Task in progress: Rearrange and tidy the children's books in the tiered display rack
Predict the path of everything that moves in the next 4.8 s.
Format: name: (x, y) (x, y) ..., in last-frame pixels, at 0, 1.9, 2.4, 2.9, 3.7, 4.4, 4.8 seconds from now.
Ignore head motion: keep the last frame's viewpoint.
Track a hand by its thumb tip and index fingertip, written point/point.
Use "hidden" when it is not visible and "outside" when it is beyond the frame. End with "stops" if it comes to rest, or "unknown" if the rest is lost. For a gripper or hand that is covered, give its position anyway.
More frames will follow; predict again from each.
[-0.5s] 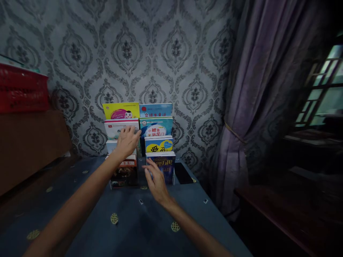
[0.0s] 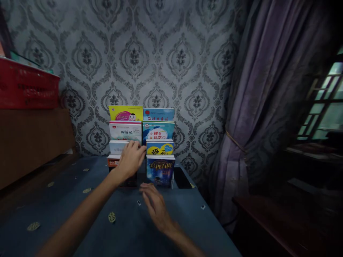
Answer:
right hand: (143, 194)/(137, 191) (169, 170)/(166, 172) (168, 128)/(171, 126) (172, 131)/(171, 130) (171, 129)/(171, 120) (173, 117)/(172, 119) (171, 114)/(171, 114)

